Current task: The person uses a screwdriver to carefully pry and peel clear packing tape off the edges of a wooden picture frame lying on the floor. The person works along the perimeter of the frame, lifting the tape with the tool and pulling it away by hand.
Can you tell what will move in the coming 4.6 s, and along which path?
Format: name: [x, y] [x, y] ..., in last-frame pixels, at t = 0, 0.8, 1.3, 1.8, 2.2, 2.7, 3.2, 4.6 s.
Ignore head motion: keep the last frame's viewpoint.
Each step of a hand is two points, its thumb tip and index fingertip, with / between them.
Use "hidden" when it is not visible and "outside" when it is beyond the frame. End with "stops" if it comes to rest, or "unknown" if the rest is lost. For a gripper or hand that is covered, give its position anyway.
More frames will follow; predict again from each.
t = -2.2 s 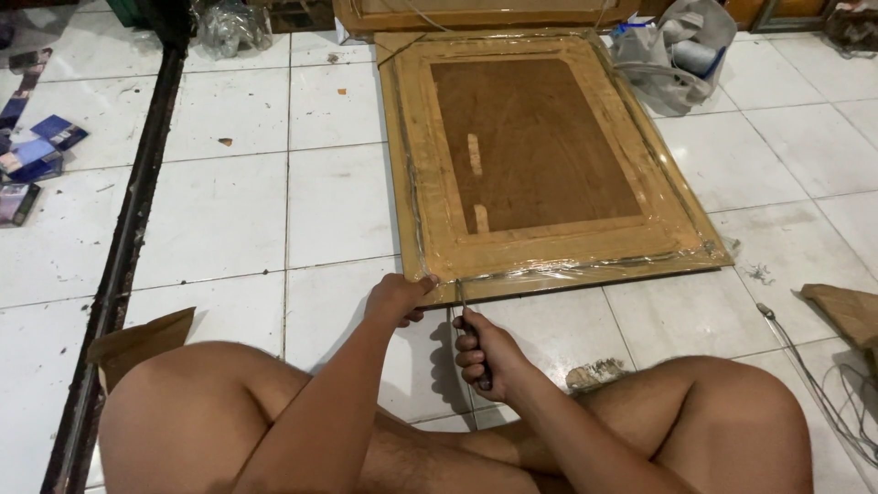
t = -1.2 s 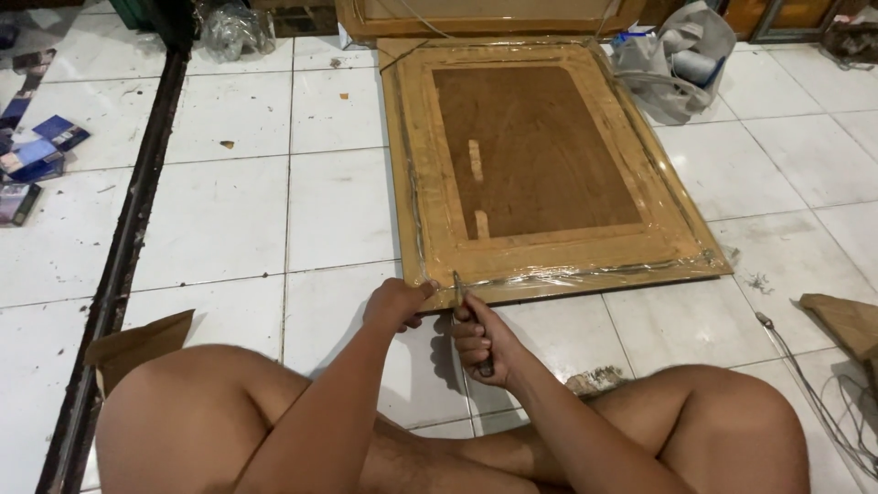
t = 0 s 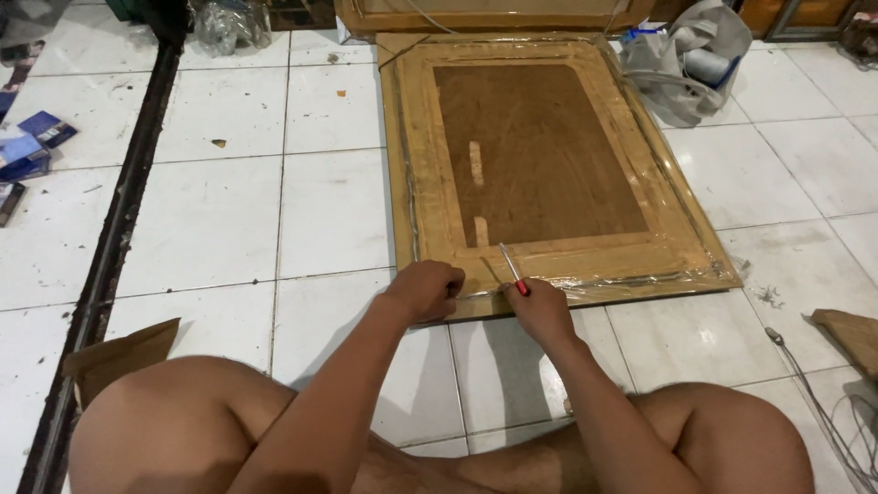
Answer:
screwdriver with red and black handle: [521, 285] [522, 285] [522, 285] [480, 280] [457, 276] [450, 281] [461, 278] [462, 278]
left hand: [449, 303]/[452, 299] [453, 303]/[449, 301] [449, 300]/[446, 299] [425, 278]/[408, 293] [437, 291]/[398, 289] stops
right hand: [511, 292]/[515, 308] [511, 291]/[515, 306] [513, 291]/[516, 306] [461, 293]/[470, 292] [451, 291]/[462, 296] [439, 294]/[458, 296] [452, 286]/[461, 300] [456, 294]/[466, 300]

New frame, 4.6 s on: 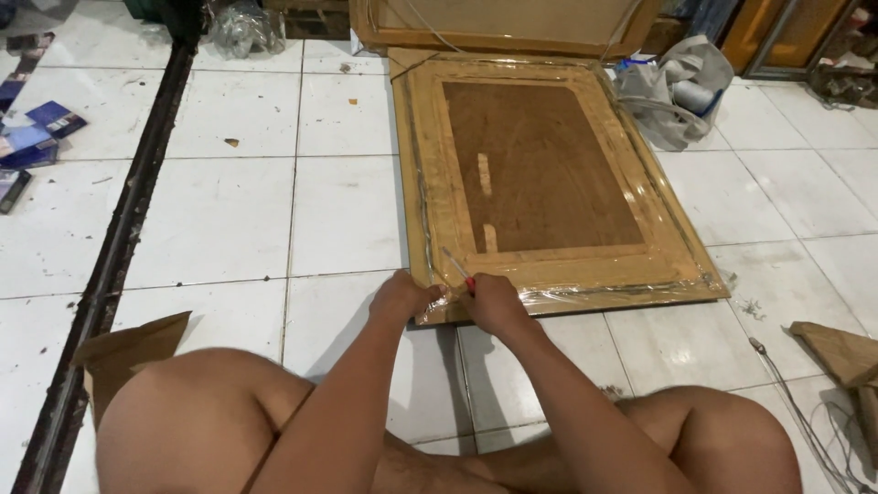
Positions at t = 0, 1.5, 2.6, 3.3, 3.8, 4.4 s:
screwdriver with red and black handle: [469, 283] [473, 282] [482, 279] [583, 232] [788, 342] [752, 321]
left hand: [448, 292]/[412, 289] [454, 292]/[415, 289] [455, 292]/[418, 289] [457, 291]/[429, 274] [489, 305]/[480, 296] [488, 315]/[483, 301]
right hand: [464, 298]/[472, 304] [467, 296]/[476, 303] [473, 291]/[478, 301] [558, 237]/[566, 237] [779, 317]/[781, 333] [758, 304]/[753, 310]

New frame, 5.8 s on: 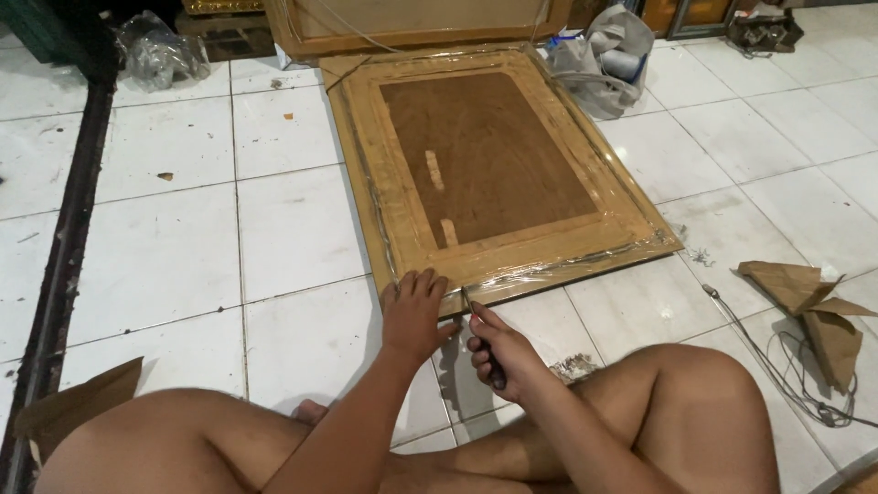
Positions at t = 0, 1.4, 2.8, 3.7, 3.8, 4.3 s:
screwdriver with red and black handle: [481, 332] [469, 334] [461, 315] [478, 273] [477, 272] [469, 262]
left hand: [454, 328]/[443, 280] [454, 338]/[451, 283] [437, 316]/[443, 282] [448, 313]/[452, 289] stops
right hand: [472, 321]/[475, 306] [460, 323]/[464, 304] [456, 306]/[473, 315] [477, 288]/[476, 281] [476, 290]/[476, 282] [460, 280]/[468, 275]

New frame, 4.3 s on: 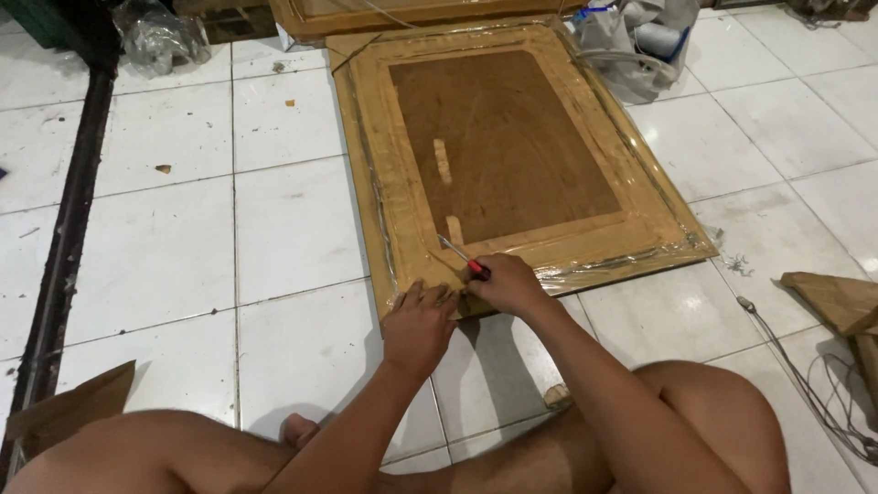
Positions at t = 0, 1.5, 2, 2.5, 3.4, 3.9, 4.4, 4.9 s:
screwdriver with red and black handle: [475, 268] [477, 271] [481, 274] [472, 285] [485, 277] [475, 278] [462, 285] [629, 214]
right hand: [464, 288]/[474, 281] [464, 287]/[474, 286] [470, 294]/[480, 288] [469, 299]/[476, 293] [478, 307]/[480, 288] [471, 294]/[481, 293] [462, 302]/[474, 297] [601, 224]/[606, 219]

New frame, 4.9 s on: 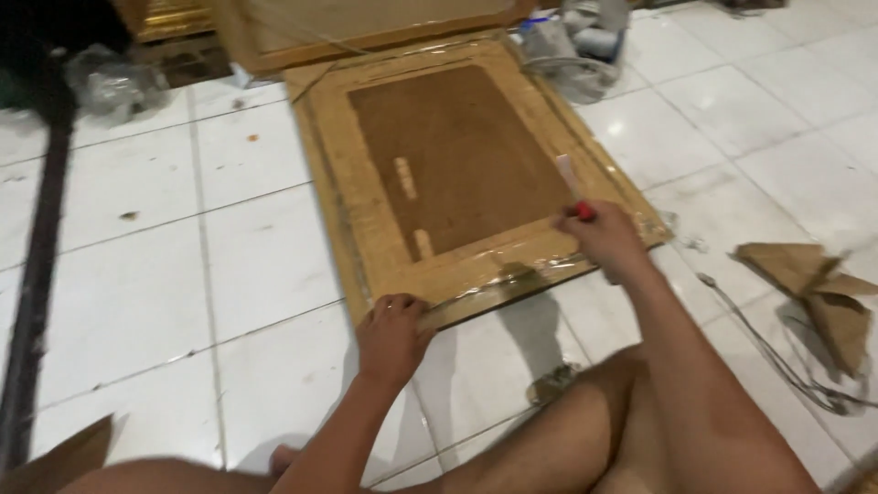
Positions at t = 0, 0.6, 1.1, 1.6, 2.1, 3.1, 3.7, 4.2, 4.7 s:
screwdriver with red and black handle: [582, 210] [712, 279] [674, 266] [482, 345] [459, 357] [463, 346] [445, 352] [440, 345] [496, 283]
left hand: [429, 335]/[425, 310] [426, 311]/[426, 312] [424, 305]/[422, 313] [426, 329]/[407, 318] [431, 338]/[429, 298] [407, 346]/[421, 291] stops
right hand: [557, 222]/[562, 217] [715, 252]/[716, 258] [675, 235]/[677, 245] [477, 320]/[467, 329] [453, 337]/[439, 342] [457, 333]/[449, 339] [448, 335]/[436, 343] [455, 321]/[434, 338] [485, 297]/[486, 289]

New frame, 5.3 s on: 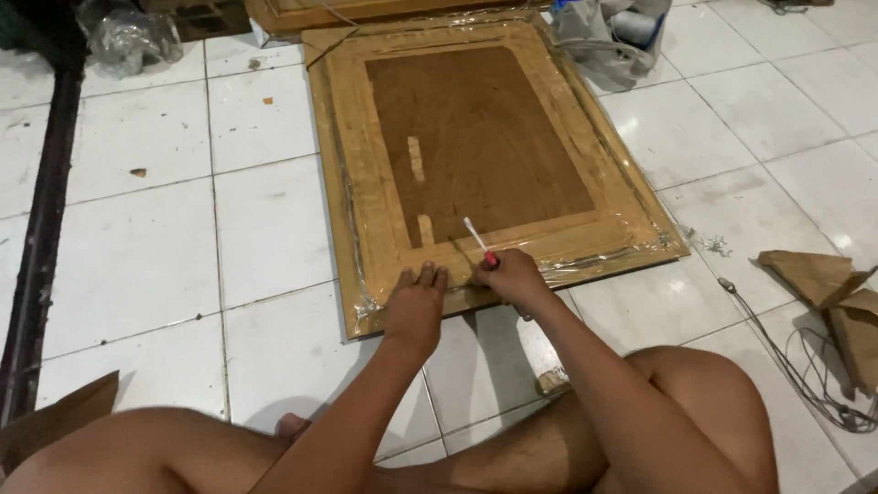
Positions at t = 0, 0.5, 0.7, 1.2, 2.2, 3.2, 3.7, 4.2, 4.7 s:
screwdriver with red and black handle: [490, 258] [486, 261] [490, 259] [491, 270] [491, 259] [513, 225] [732, 266] [737, 272] [590, 262]
left hand: [422, 318]/[442, 272] [422, 316]/[442, 272] [420, 316]/[441, 273] [420, 316]/[441, 276] [420, 314]/[441, 273] [424, 314]/[441, 275] [453, 290]/[453, 284] [445, 254]/[429, 301] [456, 286]/[452, 257]
right hand: [473, 279]/[480, 278] [471, 278]/[485, 278] [475, 274]/[477, 272] [486, 286]/[488, 282] [476, 277]/[480, 275] [495, 234]/[503, 234] [739, 229]/[750, 244] [763, 253]/[752, 258] [590, 239]/[581, 238]

